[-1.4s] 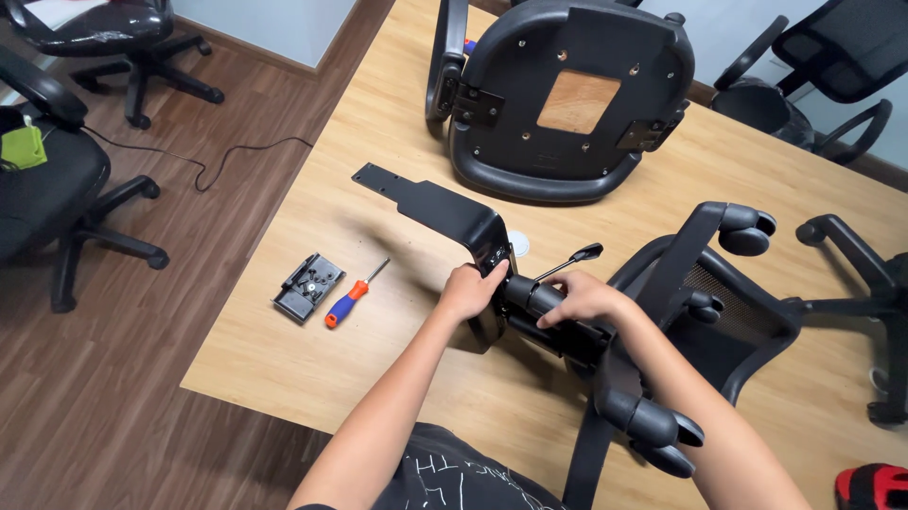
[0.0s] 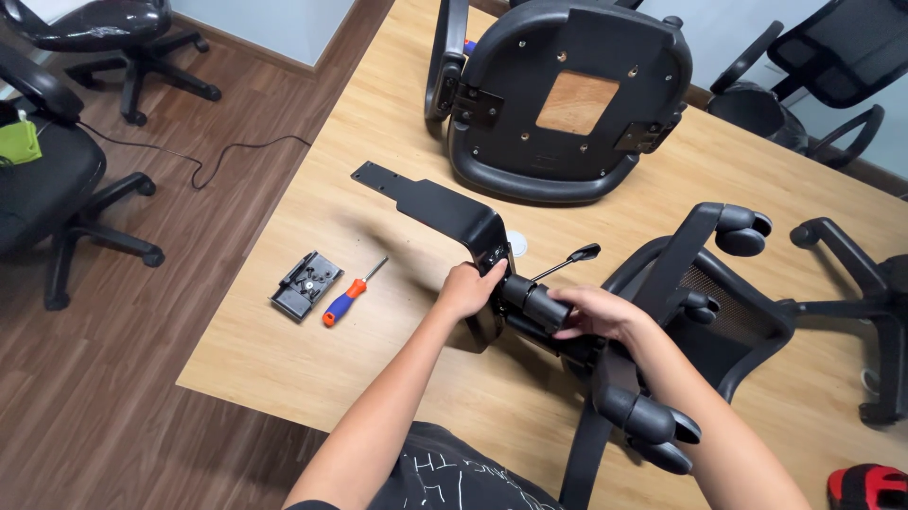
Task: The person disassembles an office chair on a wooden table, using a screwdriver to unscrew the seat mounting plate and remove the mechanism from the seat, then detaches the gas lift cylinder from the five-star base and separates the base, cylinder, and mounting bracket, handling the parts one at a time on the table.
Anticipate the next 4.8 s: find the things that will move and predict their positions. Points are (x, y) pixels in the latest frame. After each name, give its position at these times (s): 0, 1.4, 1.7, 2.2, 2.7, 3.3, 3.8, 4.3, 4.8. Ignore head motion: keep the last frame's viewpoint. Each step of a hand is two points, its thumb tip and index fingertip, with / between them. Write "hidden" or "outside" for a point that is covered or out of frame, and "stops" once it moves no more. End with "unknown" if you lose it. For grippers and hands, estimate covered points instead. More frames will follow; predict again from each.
black plastic tension knob: (548, 309) (550, 305) (547, 304) (551, 308) (584, 318) (605, 303) (541, 263) stops
small black spring cap: (518, 292) (521, 289) (517, 285) (519, 294) (552, 303) (571, 282) (509, 237) stops
left hand: (505, 264)/(494, 272) (505, 259)/(496, 267) (503, 255)/(493, 266) (500, 257)/(492, 265) (507, 258)/(496, 265) (508, 264)/(499, 270) (488, 271)/(495, 270) (494, 277)/(496, 276) (494, 286)/(497, 275)
right hand: (550, 291)/(542, 299) (549, 307)/(543, 291) (524, 279)/(519, 286) (515, 280)/(521, 302) (542, 297)/(562, 312) (567, 268)/(566, 286) (513, 223)/(502, 245) (502, 223)/(497, 245) (504, 221)/(497, 244)

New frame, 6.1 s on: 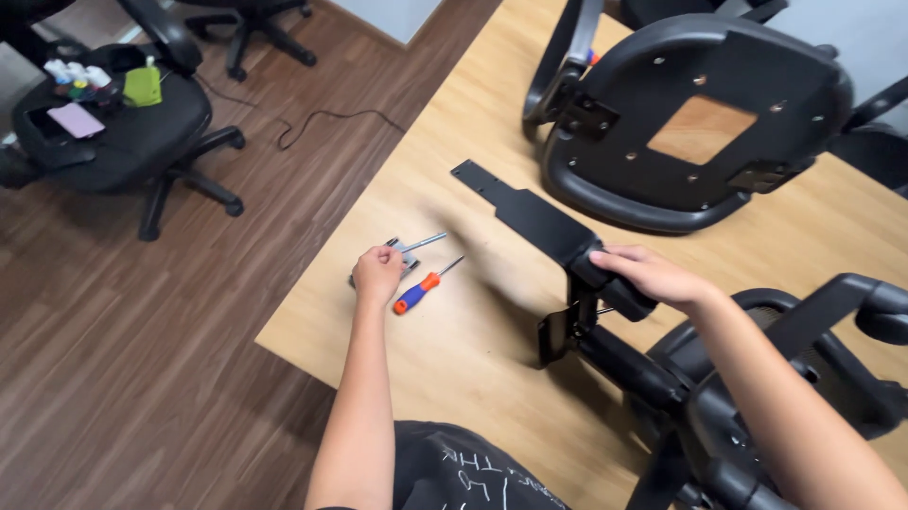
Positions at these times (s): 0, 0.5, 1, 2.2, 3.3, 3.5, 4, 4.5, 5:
black plastic tension knob: (627, 295) (614, 300) (611, 306) (571, 273) (446, 219) (450, 225) (436, 251) (426, 256) (443, 254)
small black spring cap: (592, 268) (572, 269) (567, 271) hidden (417, 183) (426, 188) (421, 217) (418, 225) (399, 203)
metal coil spring: hidden hidden hidden hidden hidden hidden hidden (425, 249) (447, 242)
long silver bolt: (421, 242) (395, 240) (398, 231) (416, 247) stops
left hand: (398, 252)/(397, 254) (382, 250)/(378, 253) (383, 252)/(382, 247) (490, 229)/(498, 242) (476, 238)/(482, 248) (482, 257)/(471, 253) (424, 209)/(433, 215) (424, 234)/(423, 219) (404, 220)/(393, 190)
right hand: (595, 254)/(581, 266) (581, 256)/(571, 272) (575, 267)/(567, 275) (512, 260)/(535, 241) (417, 175)/(422, 201) (429, 182)/(431, 208) (435, 204)/(420, 220) (396, 266)/(421, 229) (414, 255)/(444, 230)

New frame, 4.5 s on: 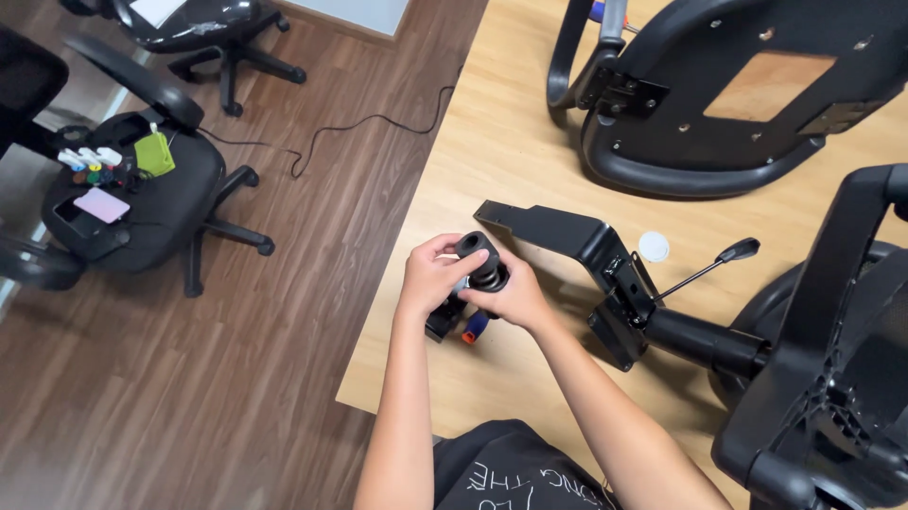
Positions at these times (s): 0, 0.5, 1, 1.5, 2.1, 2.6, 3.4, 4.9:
black plastic tension knob: (488, 276) (502, 268) (502, 265) (509, 256) (500, 253) (482, 272) (458, 249) (453, 245)
small black spring cap: (475, 251) (446, 233) (430, 242) stops
metal coil spring: (484, 269) (502, 253) (501, 248) (502, 237) (485, 217) (435, 206) (447, 208) (432, 196)
left hand: (481, 255)/(473, 239) (455, 245)/(435, 217) (434, 251)/(424, 227) (502, 257)/(491, 223) (487, 216)/(470, 200) (426, 192)/(410, 197) (433, 217)/(425, 239) (431, 209)/(415, 200)
right hand: (462, 295)/(474, 250) (474, 276)/(496, 243) (478, 271)/(497, 235) (483, 262)/(498, 222) (476, 265)/(503, 220) (464, 284)/(482, 252) (446, 260)/(463, 227) (474, 271)/(487, 239)

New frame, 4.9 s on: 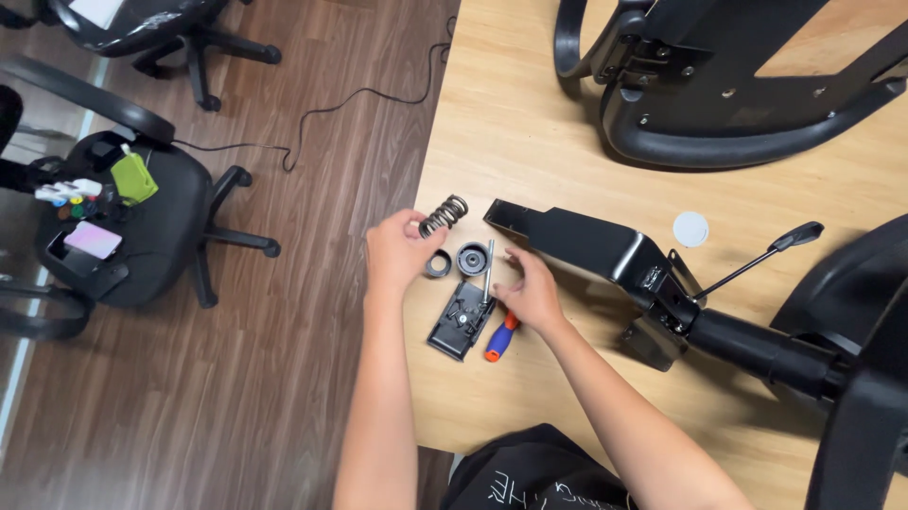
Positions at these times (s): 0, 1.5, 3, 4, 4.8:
small black spring cap: (437, 264) (437, 264) (437, 264) (448, 279) (443, 281)
metal coil spring: (443, 217) (440, 350) (460, 336) stops
left hand: (444, 233)/(424, 223) (443, 367)/(423, 354) (443, 326)/(429, 305) (454, 286)/(443, 262) (456, 292)/(439, 262)
right hand: (498, 288)/(508, 249) (460, 321)/(459, 309) (496, 308)/(499, 287) (484, 299)/(500, 282) (503, 267)/(508, 261)

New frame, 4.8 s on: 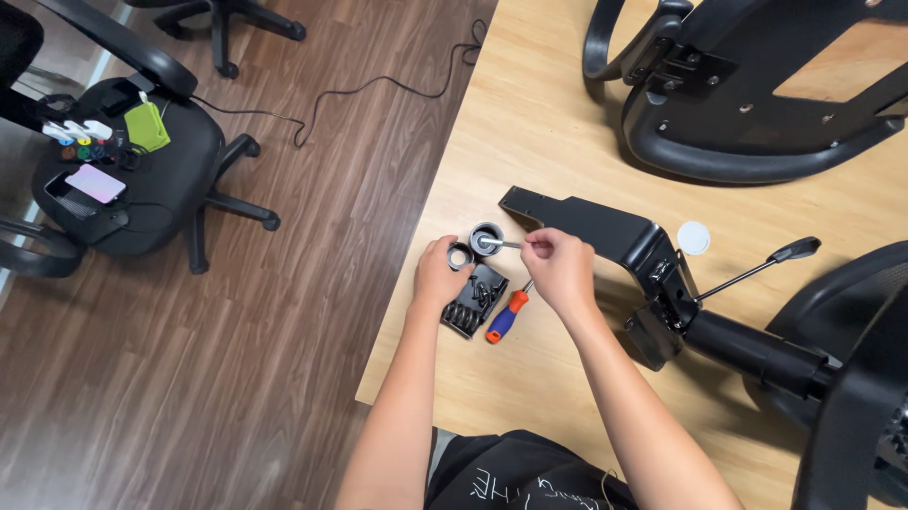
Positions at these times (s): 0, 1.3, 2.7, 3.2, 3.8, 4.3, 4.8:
small black spring cap: (458, 256) (489, 257) (556, 261) stops
five-star chair base with gas cylinder and bracket: (858, 397) (858, 397) (858, 397) (858, 397) (858, 397) (850, 394) (785, 381)
left hand: (471, 268)/(457, 237) (505, 253)/(500, 238) (761, 302)/(761, 286) (762, 251)/(774, 258) (732, 275)/(737, 276) (723, 274)/(725, 274) (697, 280)/(695, 281)
right hand: (525, 243)/(530, 238) (541, 292)/(538, 283) (732, 300)/(731, 300) (734, 314)/(741, 318) (747, 303)/(762, 300) (735, 298)/(756, 290) (708, 295)/(735, 291)

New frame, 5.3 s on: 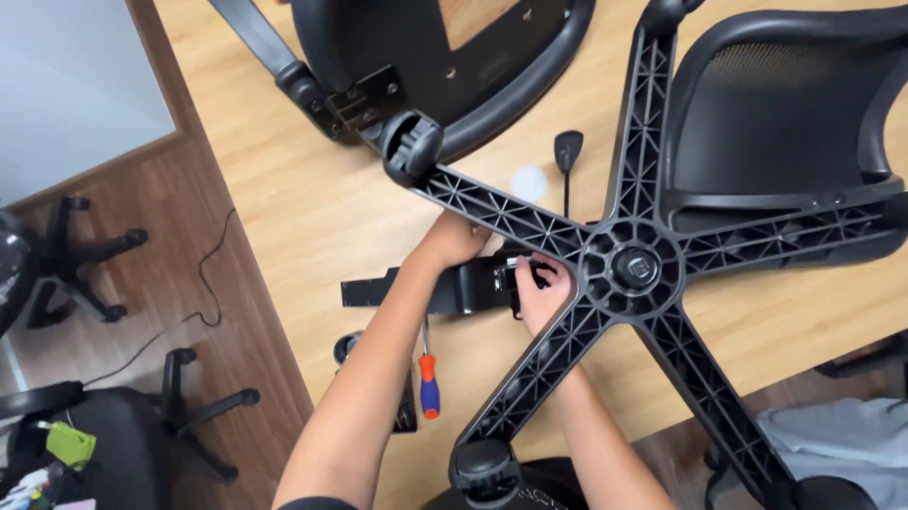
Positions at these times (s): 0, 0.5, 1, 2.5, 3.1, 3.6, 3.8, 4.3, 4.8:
five-star chair base with gas cylinder and bracket: (630, 268) (643, 266) (648, 233) (755, 221) (770, 232) stops
left hand: (485, 230)/(488, 219) (517, 237)/(516, 230) (498, 221)/(499, 194) (650, 157)/(620, 182) (661, 182)/(644, 186) (559, 239)/(563, 232) (560, 238)/(561, 236) (564, 241)/(562, 238) (555, 230)/(563, 229)
right hand: (520, 260)/(534, 254) (533, 277)/(543, 267) (594, 253)/(609, 242) (600, 289)/(612, 257) (661, 192)/(753, 159) (654, 173)/(739, 132) stops

